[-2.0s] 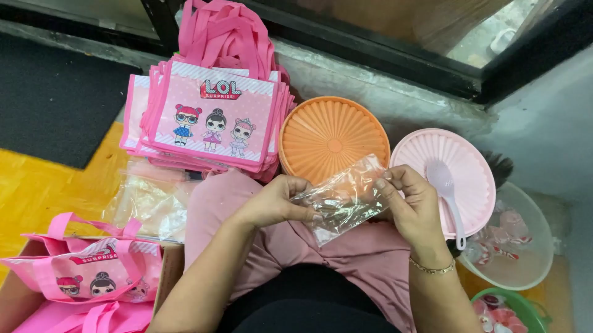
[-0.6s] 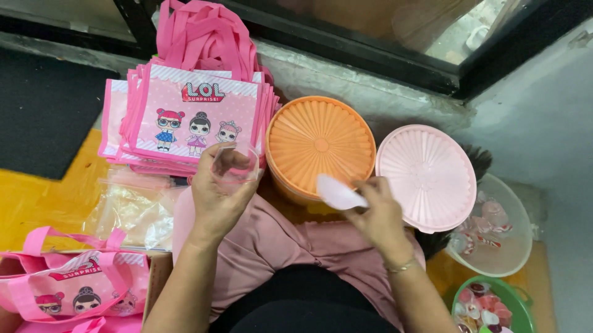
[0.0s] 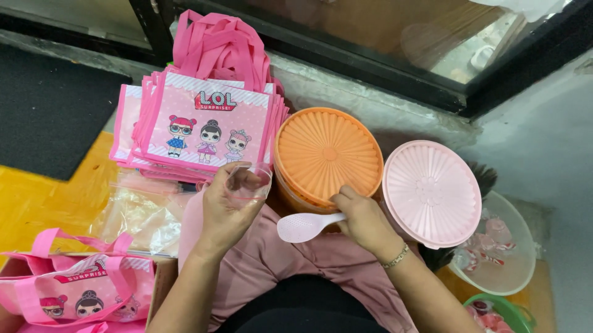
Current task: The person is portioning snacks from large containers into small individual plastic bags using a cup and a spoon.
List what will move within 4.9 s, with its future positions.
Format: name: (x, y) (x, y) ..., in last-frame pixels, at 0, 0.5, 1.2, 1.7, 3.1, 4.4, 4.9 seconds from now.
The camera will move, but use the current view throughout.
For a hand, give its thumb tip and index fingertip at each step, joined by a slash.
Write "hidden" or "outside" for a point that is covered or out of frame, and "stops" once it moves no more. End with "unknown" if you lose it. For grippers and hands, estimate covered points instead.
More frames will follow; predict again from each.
small clear plastic bag: (248, 184) (267, 190) (277, 182) (279, 175) (287, 164) (315, 137) (311, 135)
pale pink plastic spoon: (313, 225) (410, 214) (360, 164) (328, 167) (322, 151) (342, 134) (364, 160)
orange ribbed round lid: (329, 154) (440, 177) (445, 197) stops
left hand: (265, 192)/(249, 165) (291, 205)/(268, 172) (294, 194)/(274, 162) (298, 183)/(279, 160) (306, 175)/(281, 144) (333, 143)/(304, 115) (328, 142)/(303, 119)
right hand: (337, 220)/(332, 204) (442, 235)/(438, 213) (369, 172)/(374, 172) (332, 166)/(342, 172) (334, 155)/(330, 155) (351, 154)/(352, 135) (330, 160)/(336, 165)

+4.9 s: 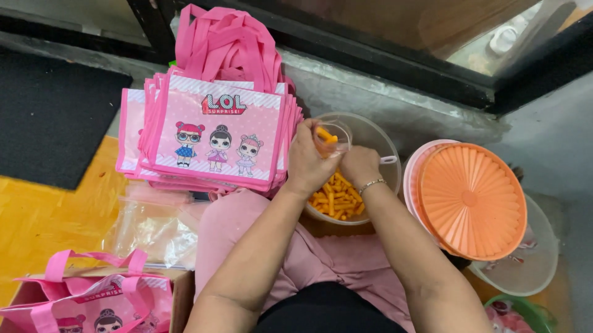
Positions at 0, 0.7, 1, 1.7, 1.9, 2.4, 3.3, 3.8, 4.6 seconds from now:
small clear plastic bag: (329, 140) (316, 142) (312, 144) (317, 141) (318, 141) (303, 137) (344, 162) (347, 161) (371, 159)
pale pink plastic spoon: (382, 160) (338, 163) (335, 178) (329, 189) (325, 193) (328, 192) (393, 149) (384, 145) (426, 143)
left hand: (347, 147)/(319, 122) (330, 150)/(301, 123) (327, 147)/(300, 127) (328, 145)/(303, 123) (330, 146)/(306, 123) (318, 142)/(287, 118) (360, 173)/(339, 137) (360, 176)/(338, 141) (354, 183)/(355, 163)
right hand: (344, 158)/(349, 162) (343, 160)/(346, 166) (338, 182)/(338, 181) (332, 193)/(331, 190) (326, 193)/(326, 192) (330, 186)/(335, 189) (401, 153)/(401, 158) (383, 157)/(389, 144) (398, 157)/(401, 151)

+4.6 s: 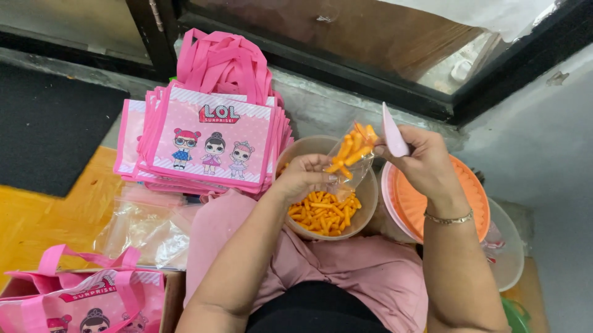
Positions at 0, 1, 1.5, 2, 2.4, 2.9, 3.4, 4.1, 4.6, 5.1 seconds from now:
small clear plastic bag: (351, 155) (340, 158) (345, 155) (333, 163) (332, 159) (304, 151) (307, 150) (307, 151) (303, 148) (278, 138)
pale pink plastic spoon: (395, 137) (379, 139) (386, 137) (370, 155) (348, 165) (338, 169) (358, 173) (323, 198) (312, 206) (332, 176)
left hand: (337, 179)/(338, 162) (321, 151)/(325, 137) (324, 152)/(331, 142) (326, 155)/(319, 151) (338, 200)/(321, 127) (324, 163)/(306, 140) (321, 160)/(306, 139) (319, 160)/(306, 141) (312, 153)/(300, 133) (293, 141)/(275, 122)
right hand: (373, 150)/(375, 144) (368, 145)/(374, 140) (375, 143)/(382, 139) (361, 161)/(363, 155) (347, 171)/(345, 163) (344, 168)/(349, 175) (321, 169)/(330, 180) (321, 195)/(321, 195) (320, 200)/(314, 199) (340, 174)/(335, 172)

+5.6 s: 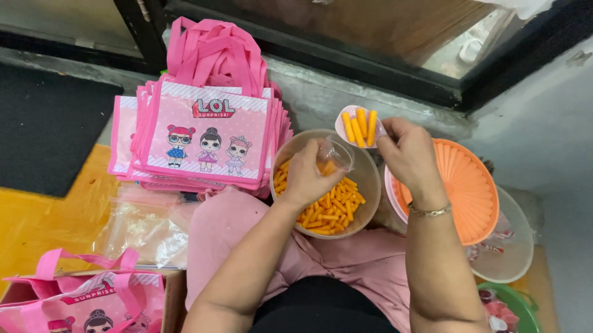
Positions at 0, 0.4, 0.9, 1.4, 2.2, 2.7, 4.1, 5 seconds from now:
small clear plastic bag: (334, 158) (332, 160) (333, 162) (338, 157) (334, 152) (342, 152) (345, 153) (293, 141)
pale pink plastic spoon: (368, 130) (357, 140) (359, 146) (367, 146) (374, 141) (388, 134) (380, 145) (364, 160)
left hand: (347, 172)/(328, 147) (349, 170)/(328, 143) (349, 170)/(331, 149) (340, 176)/(317, 138) (333, 163)/(333, 140) (328, 166)/(341, 151) (333, 165)/(291, 131) (310, 149)/(280, 135)
right hand: (380, 136)/(373, 128) (369, 150)/(366, 137) (344, 162)/(351, 152) (356, 154)/(356, 148) (366, 147)/(368, 142) (378, 137)/(382, 135) (379, 143)/(373, 137) (329, 155)/(332, 154)

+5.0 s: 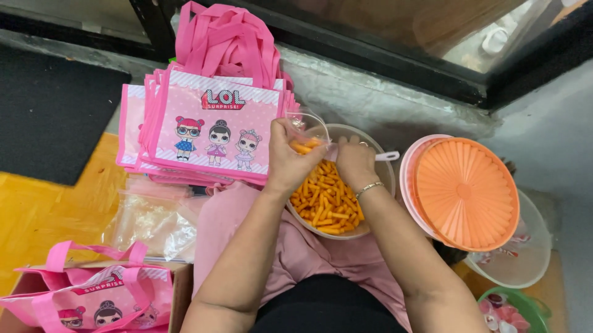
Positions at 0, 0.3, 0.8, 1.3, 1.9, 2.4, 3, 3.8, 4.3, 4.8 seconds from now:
small clear plastic bag: (307, 137) (306, 136) (311, 138) (313, 139) (314, 139) (289, 134) (318, 142) (346, 154) (344, 154) (350, 165)
pale pink plastic spoon: (378, 156) (364, 154) (363, 168) (359, 178) (325, 191) (330, 185) (390, 160) (368, 144) (388, 142) (375, 155)
left hand: (324, 146)/(294, 131) (320, 146)/(295, 131) (324, 143)/(299, 126) (325, 143)/(303, 133) (328, 145)/(304, 134) (309, 134)/(277, 118) (336, 145)/(309, 121) (358, 172)/(344, 138) (360, 168)/(341, 138) (359, 178)/(358, 155)
right hand: (342, 150)/(344, 149) (328, 161)/(329, 166) (329, 182)/(331, 182) (324, 186)/(327, 186) (325, 195)/(324, 192) (337, 186)/(330, 183) (401, 158)/(388, 153) (374, 144)/(381, 145) (368, 171)/(379, 143) (391, 163)/(371, 151)

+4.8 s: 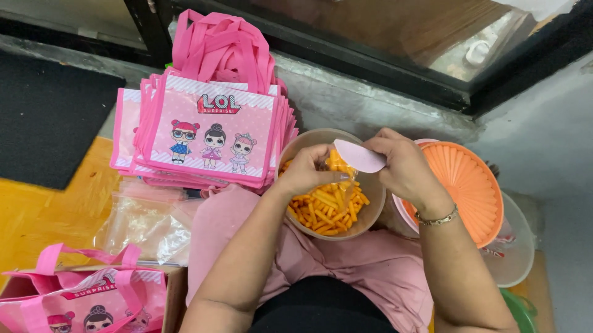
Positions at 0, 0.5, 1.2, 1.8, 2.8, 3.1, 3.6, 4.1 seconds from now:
small clear plastic bag: (340, 168) (340, 172) (339, 173) (340, 180) (338, 178) (335, 173) (339, 200) (340, 196)
pale pink plastic spoon: (363, 158) (354, 158) (347, 149) (351, 155) (349, 153) (357, 163) (353, 193) (364, 187)
left hand: (348, 180)/(347, 158) (348, 180)/(352, 152) (347, 188)/(351, 155) (344, 198)/(347, 168) (345, 188)/(348, 150) (343, 183)/(341, 141) (322, 186)/(327, 149) (331, 218)/(347, 174)
right hand: (379, 165)/(360, 154) (371, 165)/(352, 156) (347, 160)/(348, 145) (360, 165)/(355, 150) (339, 167)/(336, 157) (362, 165)/(357, 159) (359, 199)/(351, 194) (358, 194)/(353, 191)

